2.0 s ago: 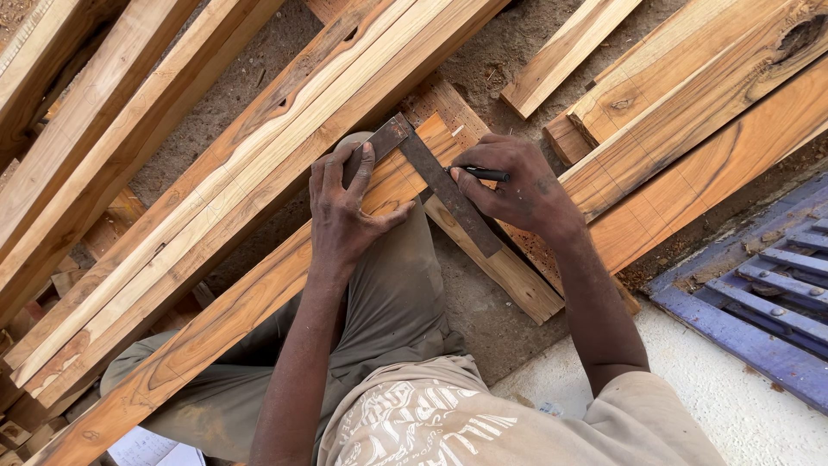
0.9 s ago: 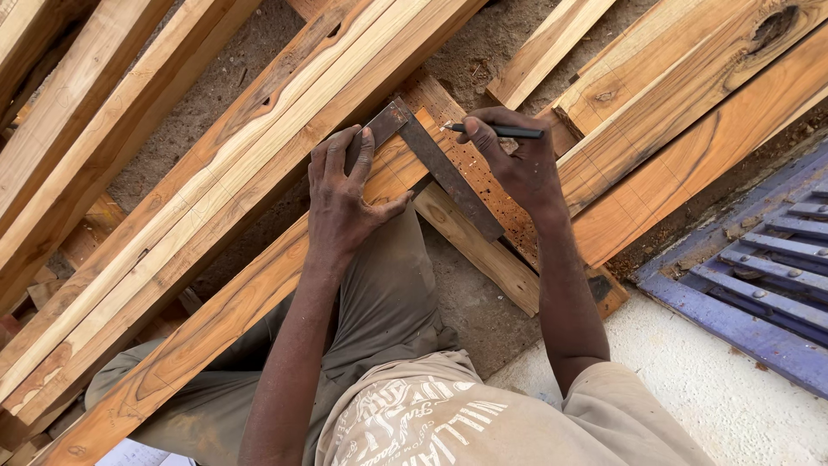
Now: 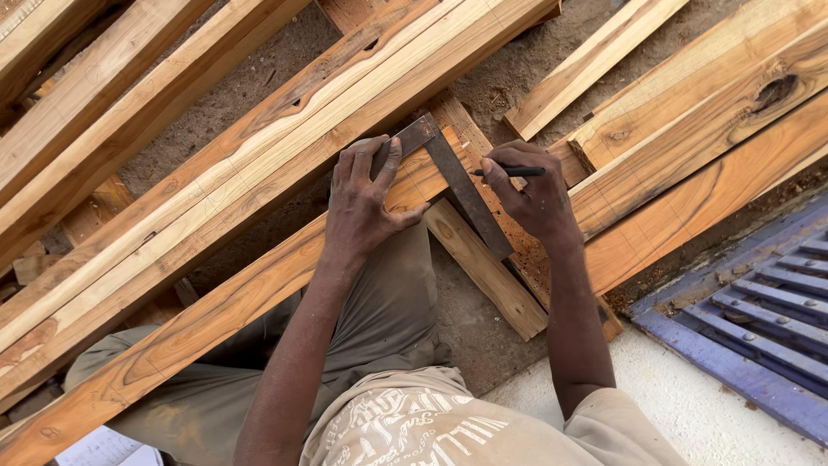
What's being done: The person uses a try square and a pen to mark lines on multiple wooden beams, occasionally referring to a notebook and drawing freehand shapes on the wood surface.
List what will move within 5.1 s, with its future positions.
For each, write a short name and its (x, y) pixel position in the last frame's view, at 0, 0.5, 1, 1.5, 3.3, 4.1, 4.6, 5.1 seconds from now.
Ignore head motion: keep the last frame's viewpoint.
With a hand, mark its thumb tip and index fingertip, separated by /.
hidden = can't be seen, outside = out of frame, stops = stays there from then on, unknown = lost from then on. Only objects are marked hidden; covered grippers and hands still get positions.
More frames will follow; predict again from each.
long orange-brown wooden beam with dark grain: (213, 321) (226, 317) (227, 310) (256, 309) (272, 305) (279, 313) (270, 321) (261, 361)
dark metal try square: (446, 162) (451, 161) (458, 162) (396, 193) (418, 297) (427, 302) (468, 316) (468, 316)
black pen with silver tip: (510, 171) (505, 168) (535, 149) (483, 116) hidden (482, 93) (510, 86) (539, 79)
left hand: (424, 213)/(397, 140) (428, 212)/(396, 141) (431, 216)/(395, 147) (328, 197)/(321, 172) (367, 354)/(342, 328) (363, 340)/(345, 324) (253, 362)/(279, 316) (231, 392)/(237, 363)
right hand: (483, 167)/(481, 170) (481, 160)/(478, 162) (499, 141)/(495, 142) (456, 101)/(463, 123) (500, 63)/(492, 74) (490, 78)/(476, 91) (379, 120)/(381, 134) (492, 64)/(481, 79)

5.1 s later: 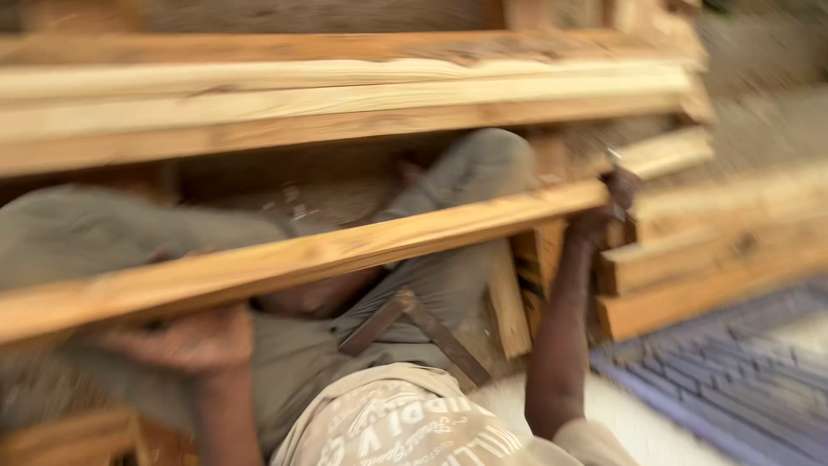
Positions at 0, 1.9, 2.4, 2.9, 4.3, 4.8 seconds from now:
long orange-brown wooden beam with dark grain: (226, 276) (149, 371) outside (54, 365) (134, 333) (147, 316)
black pen with silver tip: (616, 181) (575, 118) hidden hidden (612, 178) (639, 168)
left hand: (161, 296)/(162, 261) outside outside/(28, 457) outside/(31, 437) (37, 325)/(34, 287) (18, 311)/(30, 314)
right hand: (595, 148)/(570, 149) (592, 134)/(584, 121) unknown

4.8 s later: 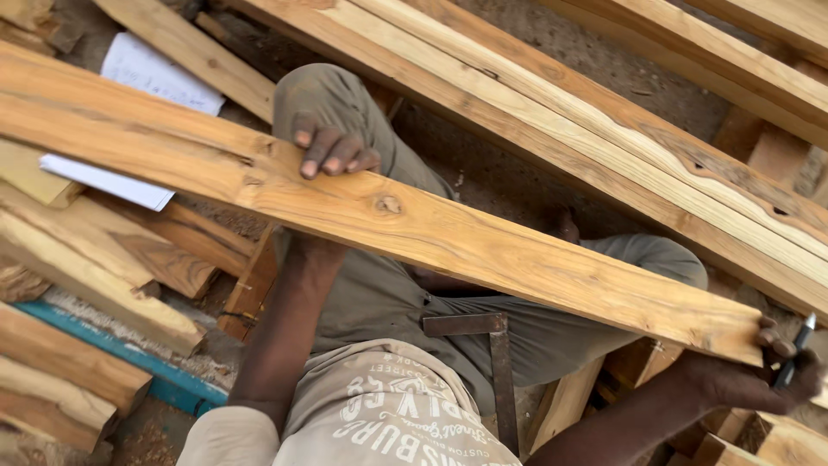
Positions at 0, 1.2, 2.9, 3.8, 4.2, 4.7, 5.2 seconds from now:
long orange-brown wooden beam with dark grain: (330, 201) (354, 214) (363, 229) (379, 180) (388, 172) (374, 164) (429, 128)
black pen with silver tip: (793, 353) (807, 373) hidden (812, 348) (745, 311) (595, 250) (620, 176)
left hand: (295, 142)/(302, 149) (322, 168)/(350, 146) (329, 194)/(377, 148) (345, 201)/(415, 185) (373, 206)/(423, 191) (400, 209)/(432, 196) (373, 140)/(395, 123)
right hand: (821, 375)/(791, 352) outside/(825, 369) (818, 436)/(798, 377) (797, 320)/(810, 324) (709, 273)/(724, 271) (546, 265)/(565, 231) (572, 204)/(590, 170)

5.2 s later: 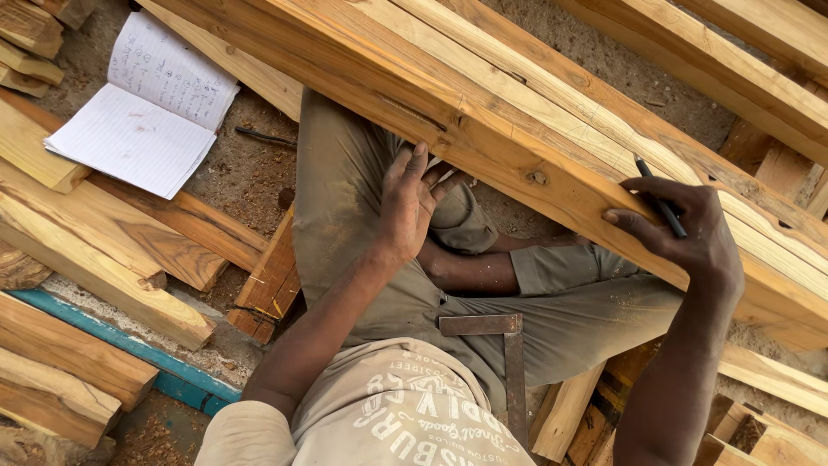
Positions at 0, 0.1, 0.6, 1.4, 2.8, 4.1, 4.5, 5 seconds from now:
long orange-brown wooden beam with dark grain: (472, 140) (481, 134) (471, 125) (406, 167) (429, 128) (420, 169) (422, 175) (486, 213)
black pen with silver tip: (660, 197) (666, 189) (664, 172) (619, 268) (650, 225) (622, 259) (614, 258) (604, 283)
left hand: (421, 149)/(437, 133) (425, 146)/(442, 135) (426, 141)/(433, 130) (344, 173)/(430, 146) (427, 151)/(444, 134) (425, 195)/(448, 183) (435, 201)/(440, 189) (441, 206)/(449, 184)
right hand: (610, 221)/(628, 189) (611, 210)/(627, 181) (622, 175)/(624, 171) (564, 265)/(591, 243) (615, 257)/(625, 210) (570, 274)/(598, 233) (574, 268)/(594, 233) (575, 272)/(585, 258)

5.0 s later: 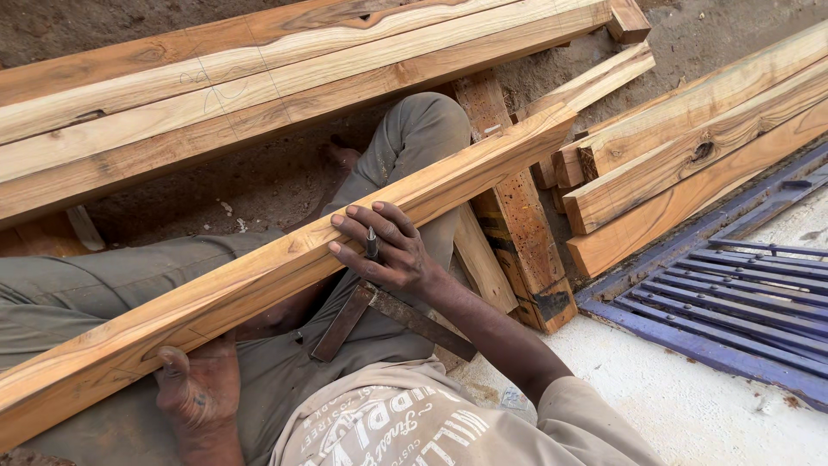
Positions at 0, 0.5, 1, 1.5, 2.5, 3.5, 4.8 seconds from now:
long orange-brown wooden beam with dark grain: (213, 308) (181, 323) (126, 331) (120, 324) (138, 380) (103, 343) (73, 244)
black pen with silver tip: (371, 243) (392, 253) (393, 222) (380, 167) (353, 256) (368, 228) (282, 129)
left hand: (163, 354)/(164, 308) (190, 351)/(176, 310) (187, 333)/(182, 297) (176, 350)/(180, 306) (193, 369)/(185, 328) (214, 330)/(194, 299) (76, 303)/(82, 266)
right hand: (346, 256)/(334, 246) (343, 264)/(346, 256) (358, 250)/(352, 215) (368, 226)/(344, 176) (361, 294)/(321, 265) (352, 234)/(330, 209) (280, 198)/(267, 136)

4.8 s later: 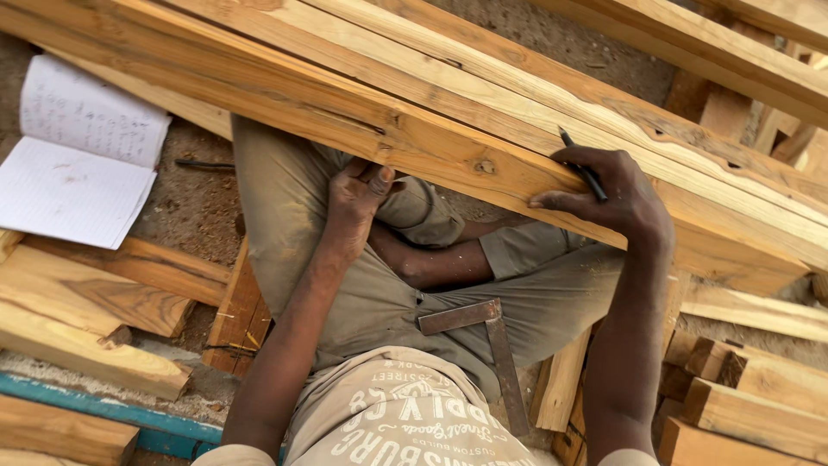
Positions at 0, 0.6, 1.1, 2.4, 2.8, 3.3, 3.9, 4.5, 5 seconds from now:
long orange-brown wooden beam with dark grain: (408, 136) (389, 150) (444, 216) (440, 214) (415, 224) (502, 10) (493, 1) outside (449, 6)
black pen with silver tip: (583, 164) (578, 185) (585, 274) (641, 283) (564, 259) (733, 71) (697, 61) (691, 32) outside
left hand: (389, 171)/(395, 151) (368, 180)/(386, 149) (379, 207)/(382, 164) (363, 199)/(342, 179) (345, 191)/(329, 174) outside outside (410, 13)/outside outside
right hand: (541, 205)/(560, 160) (521, 230)/(549, 180) (565, 275)/(575, 243) (596, 275)/(598, 240) (526, 262)/(543, 234) (645, 105)/(687, 68) (649, 61)/(664, 54) (631, 58)/(652, 39) outside

